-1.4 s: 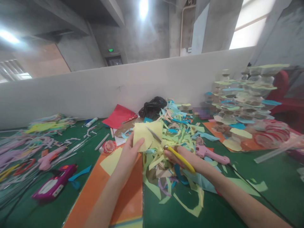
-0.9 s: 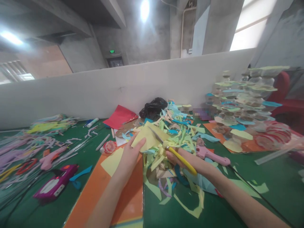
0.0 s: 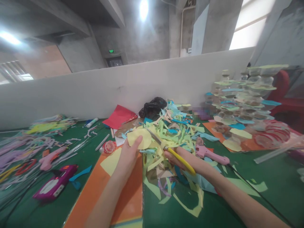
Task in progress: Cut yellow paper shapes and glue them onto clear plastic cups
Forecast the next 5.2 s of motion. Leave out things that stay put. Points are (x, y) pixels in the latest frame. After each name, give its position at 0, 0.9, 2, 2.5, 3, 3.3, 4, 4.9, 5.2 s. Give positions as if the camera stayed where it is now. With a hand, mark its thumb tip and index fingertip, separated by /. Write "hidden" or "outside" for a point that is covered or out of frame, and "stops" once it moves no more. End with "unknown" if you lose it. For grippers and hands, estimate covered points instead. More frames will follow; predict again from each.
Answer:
yellow paper cut into a round shape: (140, 138) (141, 139) hidden (143, 140) (141, 138) (144, 140) (145, 141) (143, 140) (138, 137)
right hand: (161, 155)/(175, 161) (161, 159)/(175, 162) (160, 160)/(172, 162) (161, 162)/(173, 162) (161, 161)/(174, 161) (161, 160)/(174, 161) (159, 157)/(174, 160) (161, 148)/(174, 158) (166, 149)/(171, 152)

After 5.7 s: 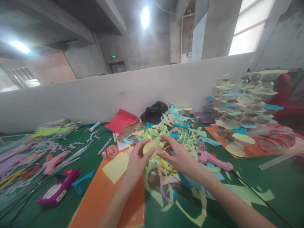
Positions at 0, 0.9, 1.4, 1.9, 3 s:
yellow paper cut into a round shape: (152, 149) (157, 151) (163, 157) (161, 156) (161, 184)
clear plastic cup with red-patterned rim: (154, 181) (154, 181) (154, 181) (154, 181) (161, 185)
left hand: (153, 147)/(150, 141) (156, 148)/(157, 143) (161, 154)/(162, 147) (159, 153)/(160, 147) (150, 203)/(156, 196)
right hand: (157, 151)/(159, 139) (161, 149)/(158, 148) (166, 142)/(162, 150) (162, 150)/(160, 149) (163, 189)/(157, 179)

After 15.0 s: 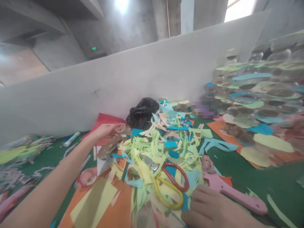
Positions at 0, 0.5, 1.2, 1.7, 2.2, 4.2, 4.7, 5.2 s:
small clear plastic cup: (121, 129) (118, 159) (140, 220) (143, 215) outside stops
left hand: (121, 126)/(122, 126) (114, 155)/(119, 158) outside/(132, 216) outside/(142, 225) outside/(127, 218) (126, 126)/(123, 127) unknown
right hand: (187, 223)/(193, 227) (192, 222)/outside (190, 212)/(189, 217) (189, 220)/(184, 219) (190, 225)/(188, 225) unknown

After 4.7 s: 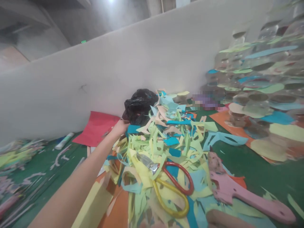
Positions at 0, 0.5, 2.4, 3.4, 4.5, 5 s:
small clear plastic cup: hidden (117, 133) hidden (113, 142) stops
yellow rectangular paper sheet: (94, 204) (94, 204) (94, 204) (94, 204) (99, 216) (138, 181)

